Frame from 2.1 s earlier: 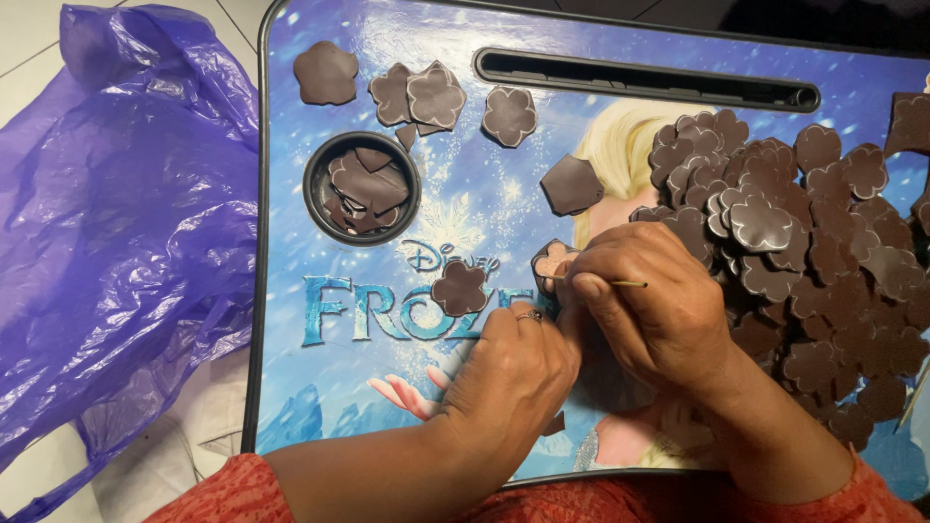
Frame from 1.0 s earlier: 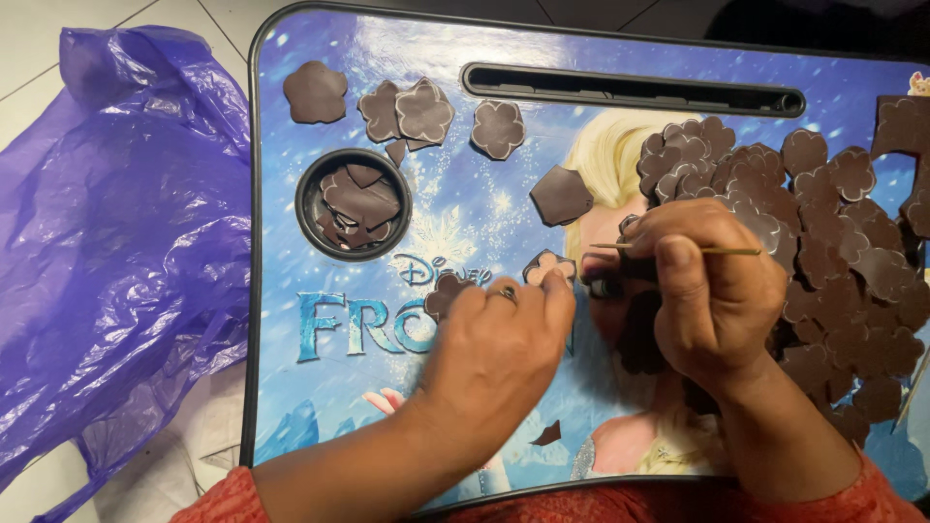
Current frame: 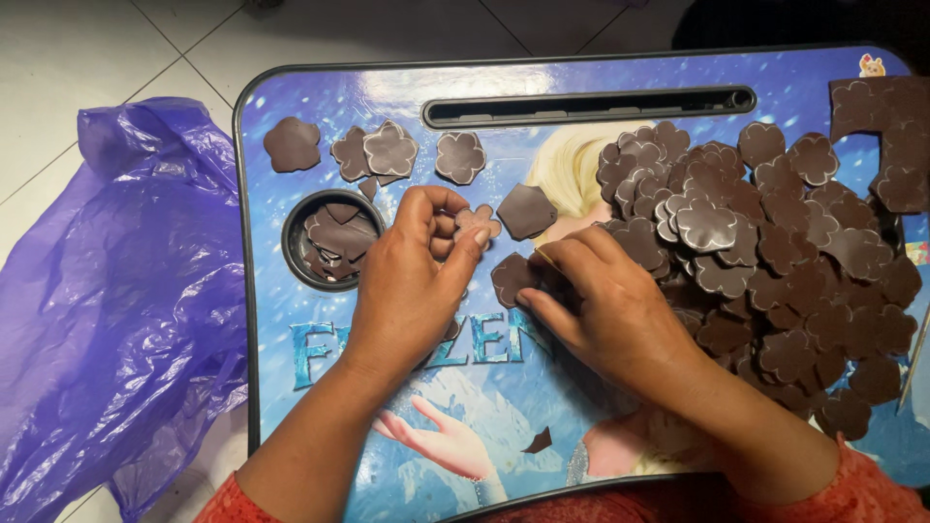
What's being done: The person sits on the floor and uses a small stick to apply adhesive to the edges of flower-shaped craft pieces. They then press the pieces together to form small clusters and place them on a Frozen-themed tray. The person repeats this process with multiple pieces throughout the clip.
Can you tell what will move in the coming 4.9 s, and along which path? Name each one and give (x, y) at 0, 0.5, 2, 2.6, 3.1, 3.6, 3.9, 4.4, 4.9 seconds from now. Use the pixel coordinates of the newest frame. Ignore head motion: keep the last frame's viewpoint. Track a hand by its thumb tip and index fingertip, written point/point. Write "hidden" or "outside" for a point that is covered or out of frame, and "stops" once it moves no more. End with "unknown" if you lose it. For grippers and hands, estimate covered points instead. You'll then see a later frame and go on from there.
thin wooden stick: (543, 257) (553, 290) (504, 318) (455, 403) (497, 314) (535, 232) (636, 154) (575, 194) (533, 186)
small tan flower template: (477, 225) (497, 244) hidden hidden hidden hidden (600, 187) (533, 228) (498, 225)
brown angular craft piece: (516, 280) (511, 331) (488, 345) (448, 393) (392, 406) (326, 421) stops
brown flower-shaped craft piece: (459, 157) (459, 157) (459, 157) (459, 157) (459, 157) (481, 157) (494, 156) (498, 221) (493, 228)
left hand: (483, 229)/(461, 210) (489, 239)/(488, 214) (417, 391)/(392, 395) (429, 457)/(410, 448) (400, 425)/(417, 402) (492, 169)/(469, 143) (483, 169)/(480, 156) (485, 247)/(470, 208) (485, 248)/(473, 219)
right hand: (529, 297)/(545, 252) (543, 302)/(534, 274) (523, 345)/(493, 303) (472, 401)/(471, 382) (463, 285)/(455, 266) (554, 248)/(534, 211) (603, 177)/(589, 158) (551, 214)/(537, 195) (513, 208)/(507, 195)

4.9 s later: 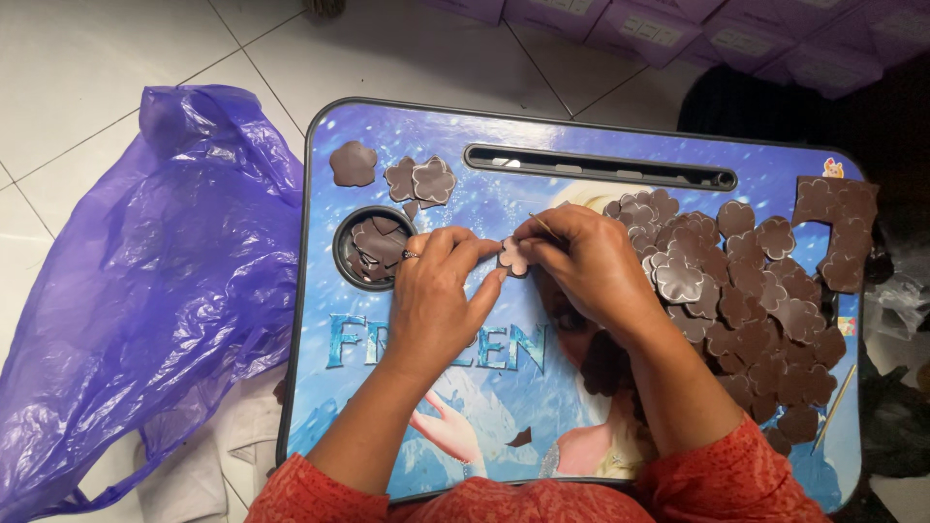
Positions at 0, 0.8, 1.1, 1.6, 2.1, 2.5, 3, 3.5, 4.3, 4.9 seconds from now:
thin wooden stick: (546, 230) (526, 243) (525, 245) (568, 220) (547, 243) (548, 241) (545, 243) (550, 241) (623, 235) (551, 265)
left hand: (500, 275)/(493, 249) (486, 272)/(489, 259) (492, 268)/(485, 253) (504, 270)/(497, 248) (505, 270)/(496, 247) (504, 272)/(495, 247) (506, 271)/(490, 235) (507, 272)/(495, 247) (514, 297)/(519, 253) (507, 315)/(504, 311)
right hand: (527, 245)/(524, 233) (519, 254)/(514, 245) (519, 257)/(514, 244) (552, 239)/(543, 218) (538, 264)/(527, 238) (539, 262)/(525, 234) (538, 261)/(528, 236) (540, 262)/(530, 235) (597, 230)/(576, 231) (525, 268)/(526, 261)

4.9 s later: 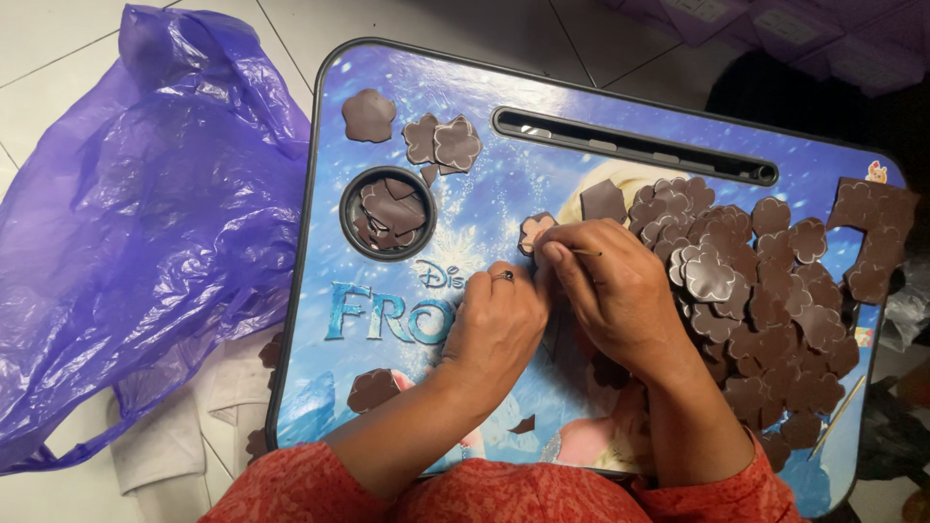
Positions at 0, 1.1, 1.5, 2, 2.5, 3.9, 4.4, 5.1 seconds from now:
thin wooden stick: (578, 250) (592, 224) (593, 226) (591, 226) (600, 225) (601, 240) (604, 238) (585, 249)
left hand: (518, 297)/(515, 292) (526, 290)/(527, 250) (529, 286)/(531, 236) (528, 290)/(530, 242) (526, 287)/(533, 235) (517, 275)/(542, 221) (518, 265)/(545, 224) (517, 257)/(543, 230)
right hand: (549, 250)/(551, 243) (561, 217)/(561, 213) (562, 218)/(562, 213) (561, 219)/(561, 215) (570, 217)/(571, 216) (576, 238)/(580, 238) (577, 238)/(582, 238) (553, 252)/(561, 244)

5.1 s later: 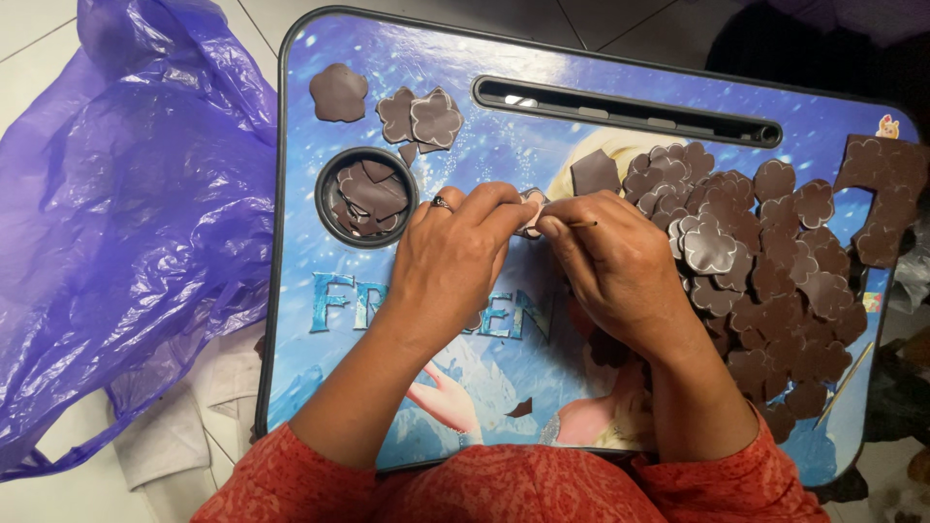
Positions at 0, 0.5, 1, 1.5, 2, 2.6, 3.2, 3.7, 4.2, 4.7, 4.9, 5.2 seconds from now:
thin wooden stick: (575, 224) (577, 225) (606, 213) (593, 200) (682, 228) (799, 277) (579, 166) (572, 196) (569, 196) (567, 199) (559, 202) (556, 201)
small tan flower template: (532, 214) (531, 214) (535, 215) (509, 203) (514, 208) (518, 215) (501, 191) (518, 199) (522, 216) (519, 222) stops
brown flower-shaped craft piece: (532, 212) (531, 212) (535, 215) (531, 218) (650, 226) (770, 281) hidden hidden hidden hidden hidden hidden
brown pentagon craft piece: (594, 174) (594, 174) (594, 174) (594, 174) (594, 174) (594, 174) (576, 182) (524, 221) (518, 227) (518, 220) stops
left hand: (506, 235)/(531, 206) (507, 230)/(528, 209) (512, 230)/(528, 207) (510, 214)/(498, 192) (503, 208)/(497, 196) (508, 212)/(508, 197) (484, 184)/(486, 168) (500, 198)/(492, 185) (496, 220)/(500, 201) (496, 219)/(497, 209) stops
right hand: (543, 228)/(550, 219) (545, 229)/(548, 221) (583, 208)/(583, 207) (586, 209)/(580, 186) (652, 228)/(651, 207) (774, 291)/(788, 265) (563, 196)/(584, 148) (542, 205)/(536, 180) (543, 212)/(536, 199) (538, 216)/(536, 201) stops

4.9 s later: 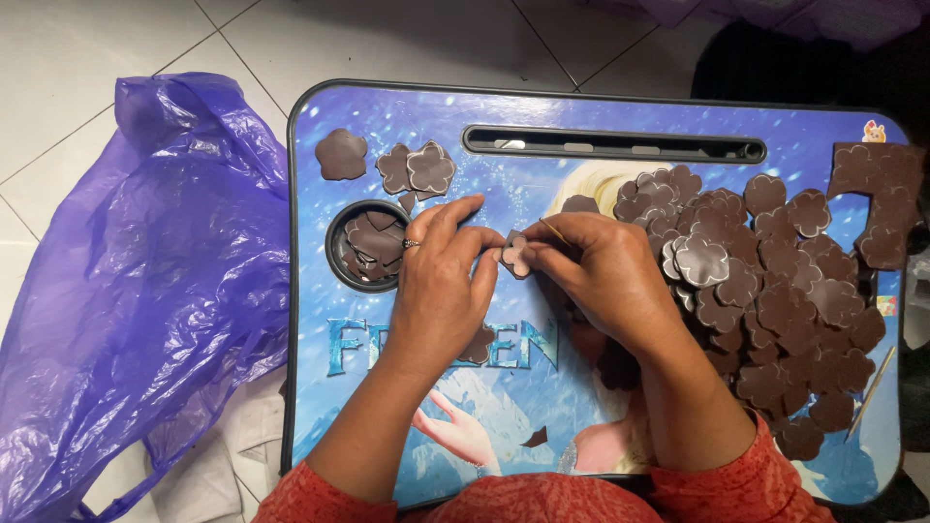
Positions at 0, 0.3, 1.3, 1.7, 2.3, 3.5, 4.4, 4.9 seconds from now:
thin wooden stick: (555, 232) (552, 231) (561, 233) (619, 214) (623, 201) (595, 215) (576, 205) (580, 202)
small tan flower template: (516, 256) (515, 254) (524, 254) (555, 220) (561, 205) (544, 219) (556, 210) (557, 207)
brown pentagon craft piece: (514, 253) (512, 253) (523, 256) (525, 242) (532, 264) (518, 259) (520, 231) (513, 239)
left hand: (491, 254)/(495, 244) (490, 253)/(494, 242) (506, 260)/(500, 243) (528, 272)/(496, 230) (525, 261)/(512, 232) (525, 285)/(514, 258) (528, 258)/(525, 224) (498, 246)/(487, 222)
right hand: (533, 249)/(531, 230) (532, 248)/(530, 228) (543, 267)/(542, 231) (577, 224)/(583, 216) (583, 207)/(590, 202) (565, 220)/(570, 215) (572, 210)/(577, 185) (574, 205)/(576, 185)

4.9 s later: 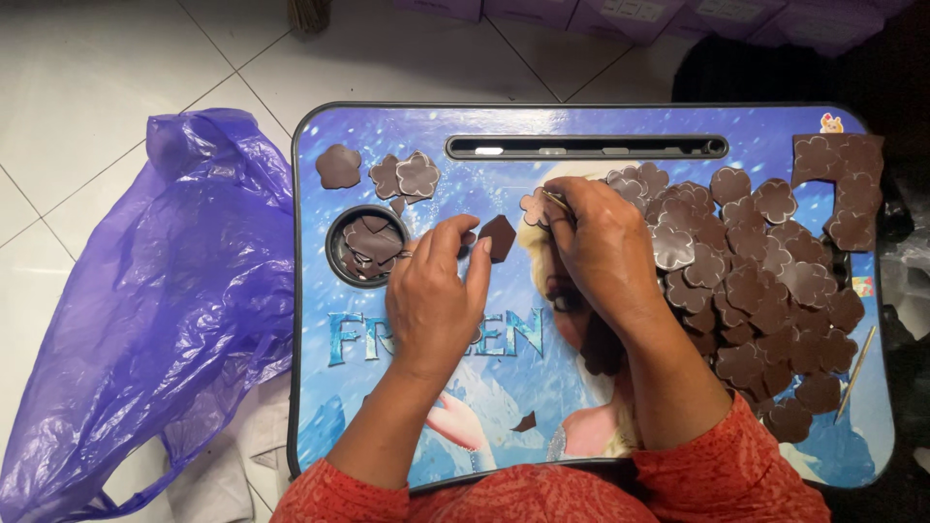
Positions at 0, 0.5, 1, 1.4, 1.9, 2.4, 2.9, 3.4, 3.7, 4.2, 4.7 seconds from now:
thin wooden stick: (557, 202) (555, 213) (543, 215) (544, 218) (557, 219) (536, 236) (539, 226) (542, 225) (540, 226) (537, 229) (533, 230)
small tan flower template: (536, 208) (503, 233) (500, 239) (502, 240) (513, 235) (500, 241) stops
left hand: (482, 245)/(471, 224) (494, 263)/(479, 232) (484, 261)/(472, 243) (486, 262)/(475, 249) (484, 261)/(474, 254) (485, 263)/(474, 261) (483, 257)/(472, 249) (483, 258)/(477, 240) stops
right hand: (551, 205)/(552, 187) (524, 227)/(525, 214) (515, 235)/(523, 225) (516, 236)/(527, 228) (524, 230)/(536, 231) (516, 229)/(537, 238) (518, 253)/(517, 216) (521, 259)/(526, 225) (517, 259)/(527, 228) (518, 262)/(521, 228) (521, 257)/(514, 227)

